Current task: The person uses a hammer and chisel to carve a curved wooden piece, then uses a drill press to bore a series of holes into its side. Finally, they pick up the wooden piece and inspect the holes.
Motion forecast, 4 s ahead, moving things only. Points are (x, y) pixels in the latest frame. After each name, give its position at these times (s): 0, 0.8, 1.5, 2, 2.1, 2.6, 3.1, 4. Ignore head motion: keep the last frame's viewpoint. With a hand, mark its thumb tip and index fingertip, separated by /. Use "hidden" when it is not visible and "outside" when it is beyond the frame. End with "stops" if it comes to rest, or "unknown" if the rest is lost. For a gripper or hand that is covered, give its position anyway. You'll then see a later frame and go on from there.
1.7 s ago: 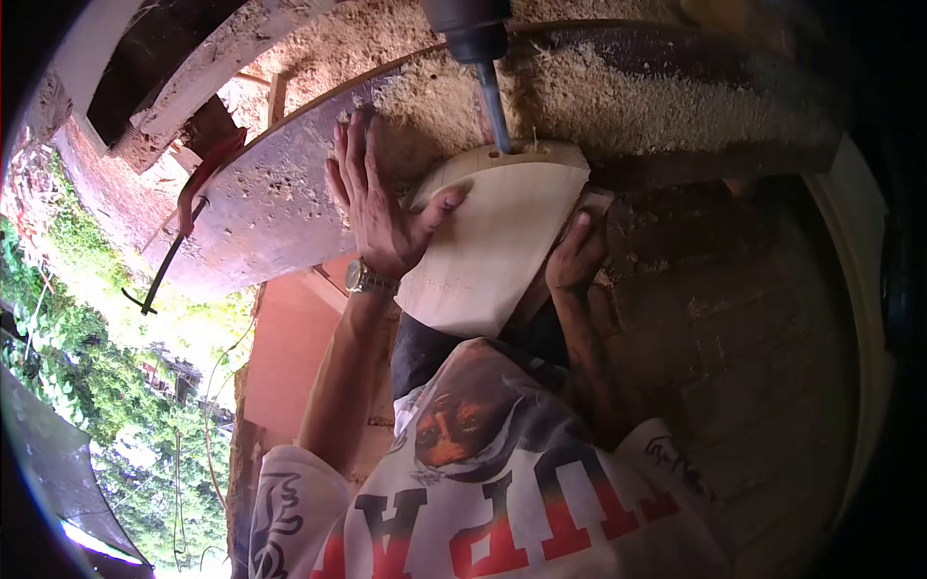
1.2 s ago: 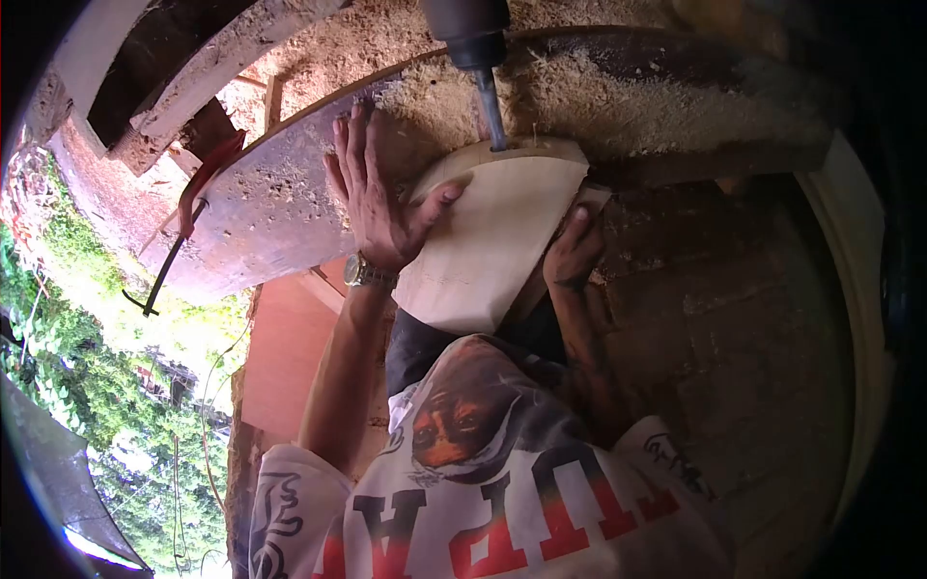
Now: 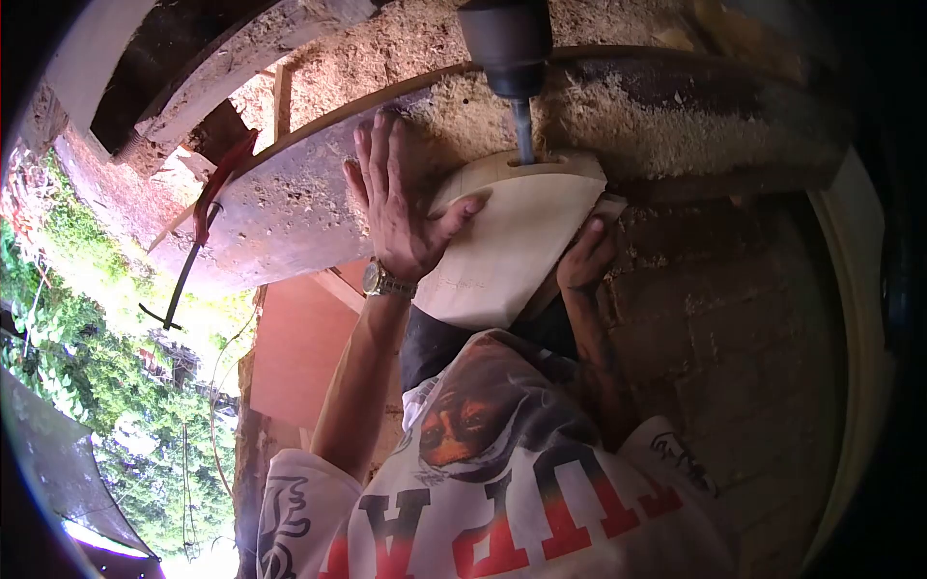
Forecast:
curved pale wooden piece: (505, 242) (508, 240) (505, 215) (511, 239) (511, 232) (504, 217) (503, 221) (500, 228)
right hand: (595, 217)/(596, 203) (595, 214)/(596, 202) (602, 176)/(597, 173) (601, 213)/(598, 200) (602, 211)/(598, 199) (603, 178)/(595, 179) (607, 182)/(598, 176) (611, 172)/(614, 160)

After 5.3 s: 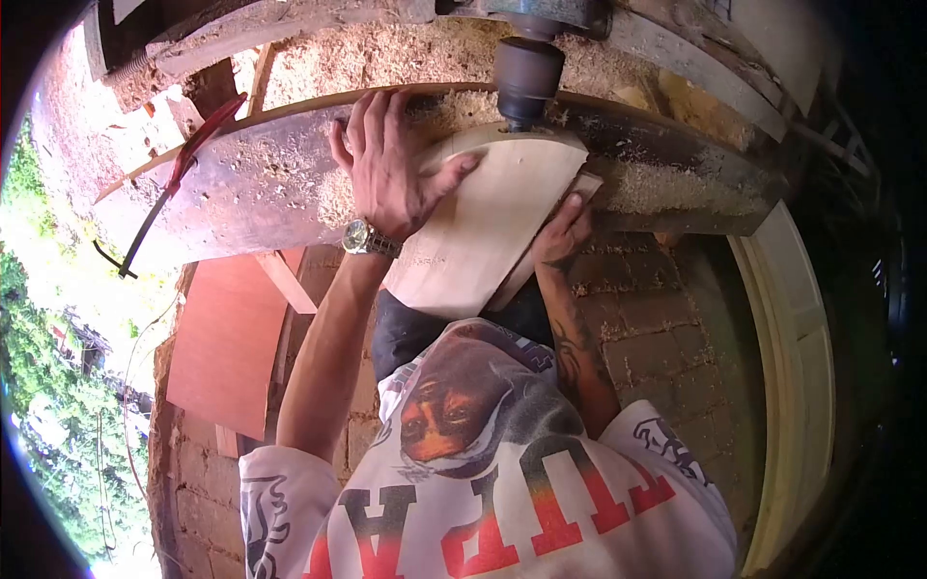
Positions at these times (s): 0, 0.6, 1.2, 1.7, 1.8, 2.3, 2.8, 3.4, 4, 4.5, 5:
left hand: (475, 159)/(399, 91) (478, 153)/(415, 87) (461, 160)/(399, 81) (437, 176)/(373, 113) unknown
right hand: (574, 190)/(570, 186) (563, 200)/(557, 197) (556, 201)/(558, 193) (555, 188)/(563, 183) (557, 188)/(570, 176) (559, 196)/(553, 192) (563, 202)/(559, 197) (565, 190)/(559, 186) (555, 195)/(559, 189) (561, 193)/(558, 189) (567, 206)/(554, 200)

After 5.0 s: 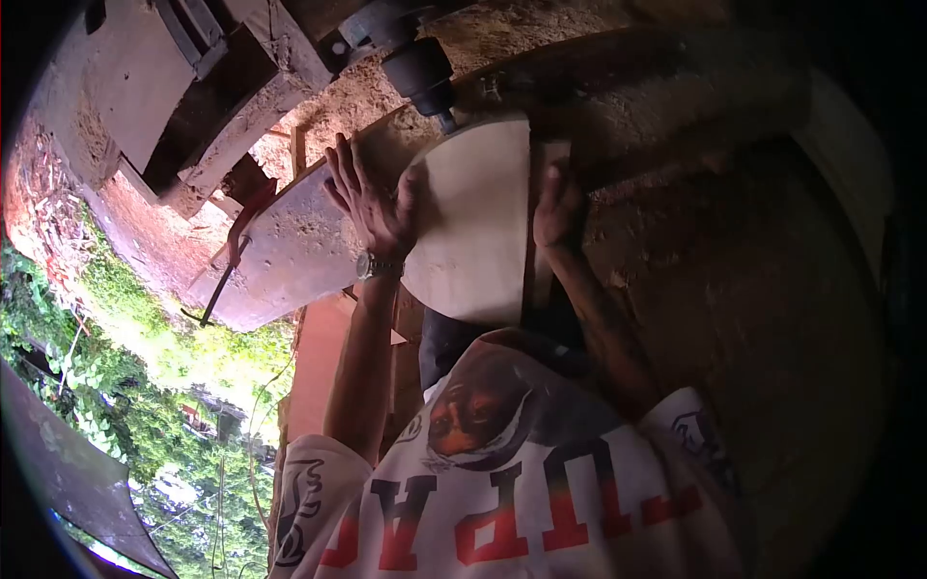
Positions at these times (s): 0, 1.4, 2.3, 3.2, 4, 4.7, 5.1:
curved pale wooden piece: (466, 223) outside outside outside (320, 459) (311, 485) (315, 498)
left hand: (417, 171)/(349, 137) outside outside outside (311, 475)/(286, 476) (305, 478)/(279, 480) (301, 488)/(282, 490)
right hand: (551, 169)/(547, 169) outside outside outside (393, 441)/(369, 435) (508, 372)/(516, 358) (432, 475)/(433, 466)

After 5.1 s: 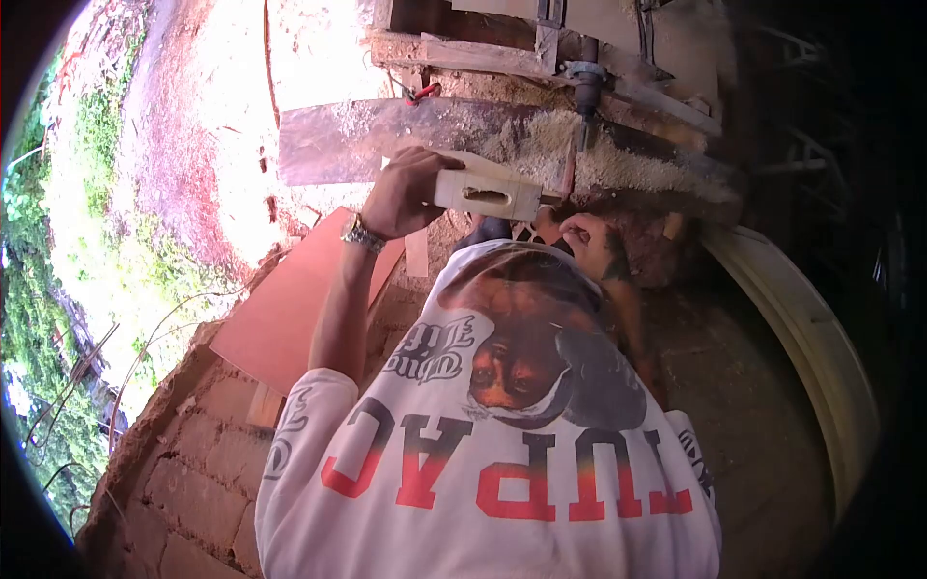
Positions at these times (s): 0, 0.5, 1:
curved pale wooden piece: (485, 190) (477, 187) (449, 182)
left hand: (441, 200)/(456, 166) (436, 201)/(454, 164) (451, 280)/(445, 280)
right hand: (566, 231)/(564, 229) (515, 223)/(527, 171) (501, 214)/(504, 168)

